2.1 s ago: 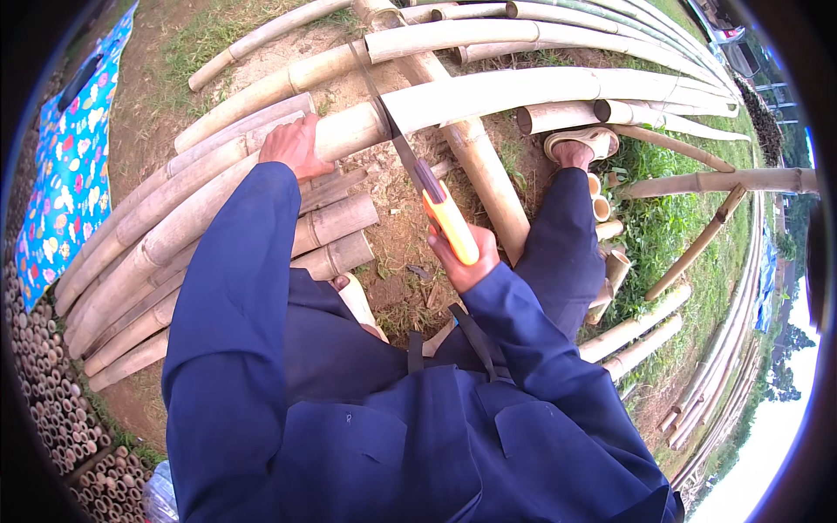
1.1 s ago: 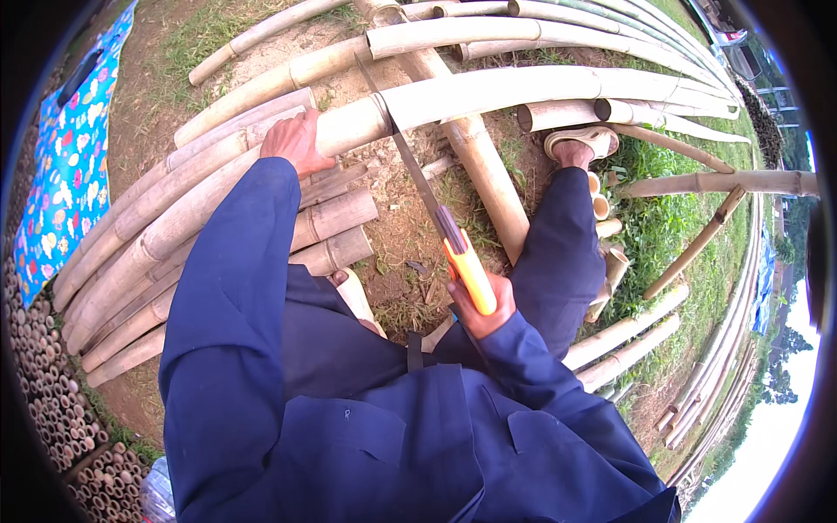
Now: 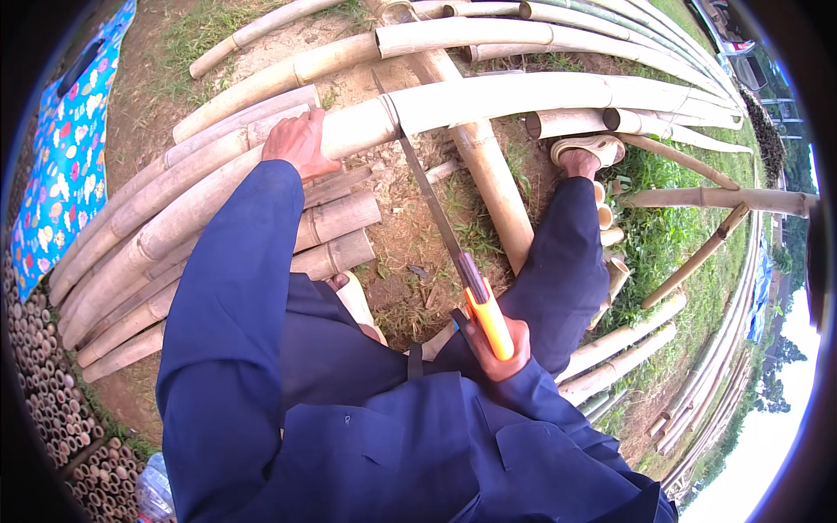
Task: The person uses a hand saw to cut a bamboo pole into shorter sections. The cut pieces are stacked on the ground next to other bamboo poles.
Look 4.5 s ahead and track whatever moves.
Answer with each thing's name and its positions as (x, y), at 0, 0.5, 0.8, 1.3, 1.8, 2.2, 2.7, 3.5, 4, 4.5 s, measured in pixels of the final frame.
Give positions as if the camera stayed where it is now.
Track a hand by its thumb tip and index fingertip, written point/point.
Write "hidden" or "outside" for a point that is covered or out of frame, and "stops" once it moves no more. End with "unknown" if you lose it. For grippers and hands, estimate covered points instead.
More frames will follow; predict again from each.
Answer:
hand saw with orange handle: (460, 259) (456, 251) (440, 199) (447, 220) (457, 245) (460, 226) (425, 171) (414, 120) (411, 134) (410, 157)
short thick bamboo section: (199, 207) (198, 206) (192, 207) (192, 209) (189, 213) (190, 210) (183, 219) (193, 204) (196, 214) (179, 233)
right hand: (462, 303)/(463, 296) (462, 308)/(463, 296) (443, 268)/(449, 268) (451, 285)/(456, 284) (460, 305)/(463, 300) (474, 307)/(476, 303) (433, 248)/(442, 248) (422, 200)/(432, 207) (422, 207)/(432, 216) (422, 231)/(431, 232)

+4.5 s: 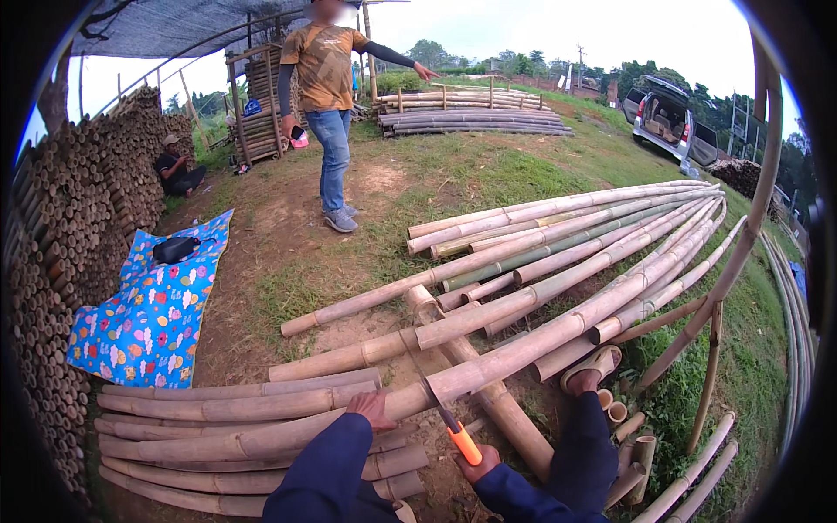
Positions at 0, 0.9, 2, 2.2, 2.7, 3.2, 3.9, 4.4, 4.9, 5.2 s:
hand saw with orange handle: (445, 416) (446, 413) (647, 495) (648, 496) (622, 494) (638, 487) hidden hidden hidden hidden
short thick bamboo section: (268, 441) (272, 437) (311, 453) (290, 467) (256, 479) (263, 483) (265, 487) (269, 493) (270, 501) (243, 468)
left hand: (395, 424)/(381, 397) (391, 431)/(380, 402) (394, 467)/(389, 436) (395, 472)/(389, 439) (399, 479)/(391, 444) (409, 488)/(405, 457) (432, 467)/(417, 440) (274, 482)/(267, 511) (274, 486)/(283, 501) (247, 458)/(253, 461)
right hand: (456, 463)/(464, 463) (453, 449)/(458, 447) outside outside (591, 520)/(611, 511) (634, 489)/(643, 477) (455, 461)/(462, 458) (466, 444)/(463, 446) (458, 450)/(461, 449) (451, 443)/(453, 442)

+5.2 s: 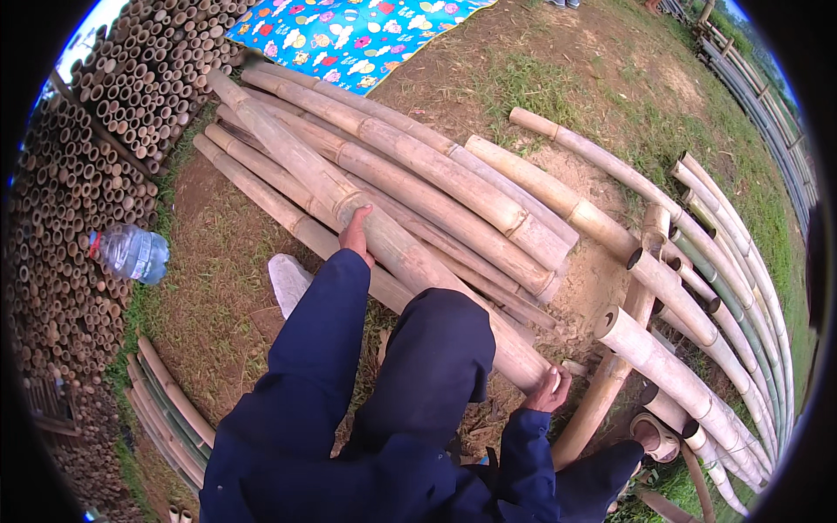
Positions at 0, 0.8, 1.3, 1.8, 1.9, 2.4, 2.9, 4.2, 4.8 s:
short thick bamboo section: (353, 212) (401, 169) (405, 158) stops
long thick bamboo pole: (693, 399) (693, 399) (693, 399) (693, 399) (693, 399) (693, 399) (720, 418) (632, 335) (642, 337)
thin bamboo measuring stick: (438, 259) (438, 259) (376, 219) (364, 237) (344, 257) (367, 297) (481, 380) stops
left hand: (366, 204)/(368, 209) (391, 158)/(373, 170) (420, 266)/(417, 242) (397, 277)/(403, 261) (389, 298)/(394, 285) (467, 226)/(466, 219) (662, 371)/(684, 335) (350, 180)/(385, 149) (596, 329)/(621, 289)
right hand: (554, 369)/(554, 366) (534, 263)/(576, 249) (527, 316)/(552, 306) (515, 367)/(522, 363) (500, 388)/(508, 379) (492, 402)/(505, 382) (584, 449)/(601, 444) (570, 451)/(587, 444) (543, 424)/(562, 410)

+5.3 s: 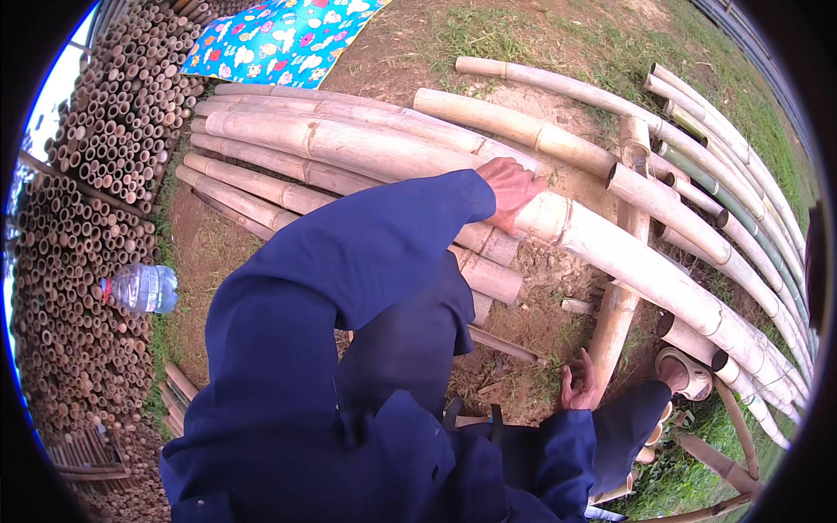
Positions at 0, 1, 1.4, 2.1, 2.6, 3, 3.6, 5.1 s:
long thick bamboo pole: (575, 229) (568, 253) (564, 253) (515, 244) (558, 227) stops
thin bamboo measuring stick: (484, 339) (484, 339) (317, 257) (309, 250) (316, 204) (300, 193) (315, 173) (484, 210)
left hand: (508, 226)/(527, 188) (484, 243)/(501, 187) (500, 253)/(524, 214) (370, 221)/(342, 177) (321, 184)/(321, 185) (293, 174)/(299, 174) (303, 155)/(313, 157) (465, 244)/(498, 199)
right hand: (564, 370)/(582, 350) (540, 338)/(550, 314) (512, 364)/(521, 340) (517, 350)/(519, 344) (519, 280)/(524, 267) (497, 270)/(497, 243) (505, 244)/(507, 213) (559, 506)/(569, 509)

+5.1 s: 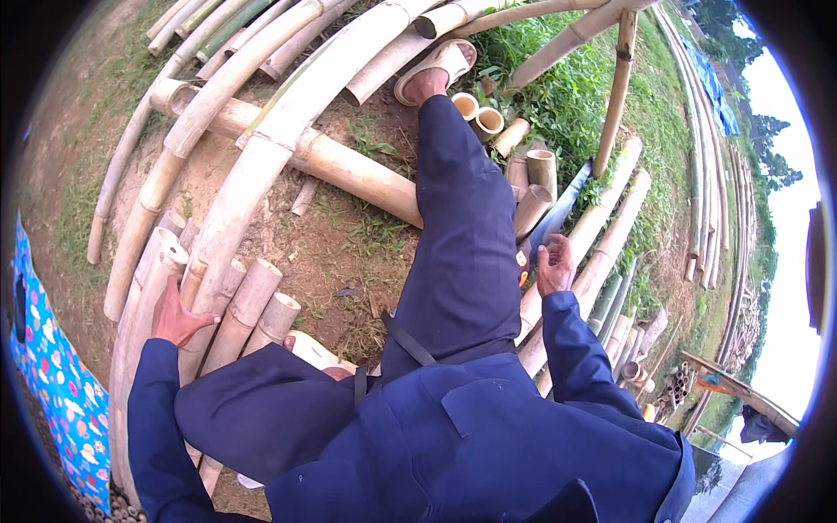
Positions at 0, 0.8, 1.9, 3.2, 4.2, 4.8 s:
hand saw with orange handle: (547, 229) (547, 229) (583, 245) (321, 288) (251, 230) (258, 225)
thin bamboo measuring stick: (187, 294) (189, 296) (163, 378) (172, 363) (170, 362) (180, 390)
left hand: (213, 320)/(180, 278) (212, 311)/(182, 282) (225, 277)/(193, 256) (229, 269)/(202, 253) (233, 270)/(204, 252) (236, 301)/(208, 295)
right hand: (538, 246)/(547, 235) (421, 109)/(434, 97) (573, 273)/(577, 273) (367, 328)/(363, 315) (315, 292)/(320, 288) (304, 278)/(308, 271)

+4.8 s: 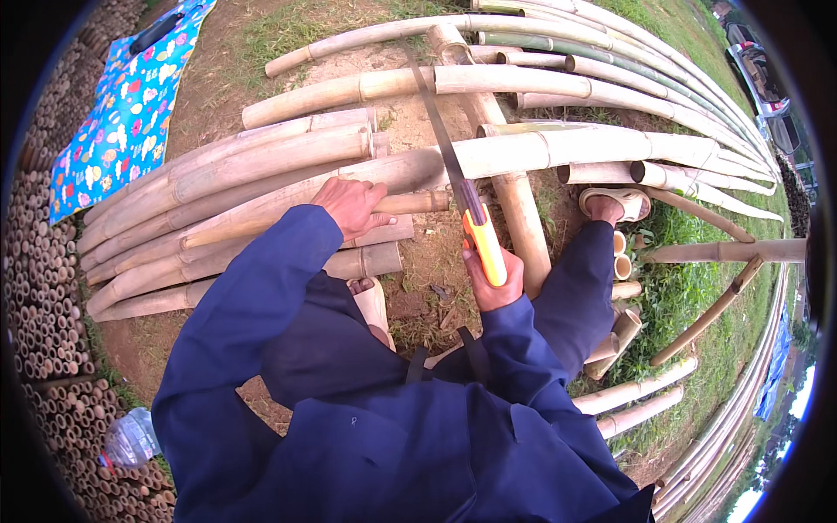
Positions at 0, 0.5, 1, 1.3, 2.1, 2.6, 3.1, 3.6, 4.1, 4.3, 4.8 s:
hand saw with orange handle: (466, 190) (467, 188) (472, 195) (470, 197) (469, 204) (472, 228) (482, 263) (485, 288) (495, 325) (473, 199) (471, 200)
thin bamboo measuring stick: (268, 222) (250, 181) hidden hidden hidden hidden hidden hidden hidden hidden hidden
left hand: (392, 216)/(370, 191) (358, 149)/(345, 138) (310, 160)/(299, 155) (405, 195)/(389, 150) (419, 191)/(405, 157) (418, 197)/(405, 161) (416, 188)/(402, 153) (414, 186)/(402, 152) (413, 190)/(399, 156) (419, 192)/(406, 157) (420, 191)/(410, 158)
right hand: (465, 252)/(468, 251) (468, 255)/(470, 253) (472, 261)/(473, 249) (471, 259)/(472, 248) (468, 277)/(473, 284) (473, 305)/(476, 304) (478, 327)/(480, 326) (480, 342)/(483, 339) (488, 372)/(490, 362) (474, 288)/(479, 298) (472, 284)/(476, 287)

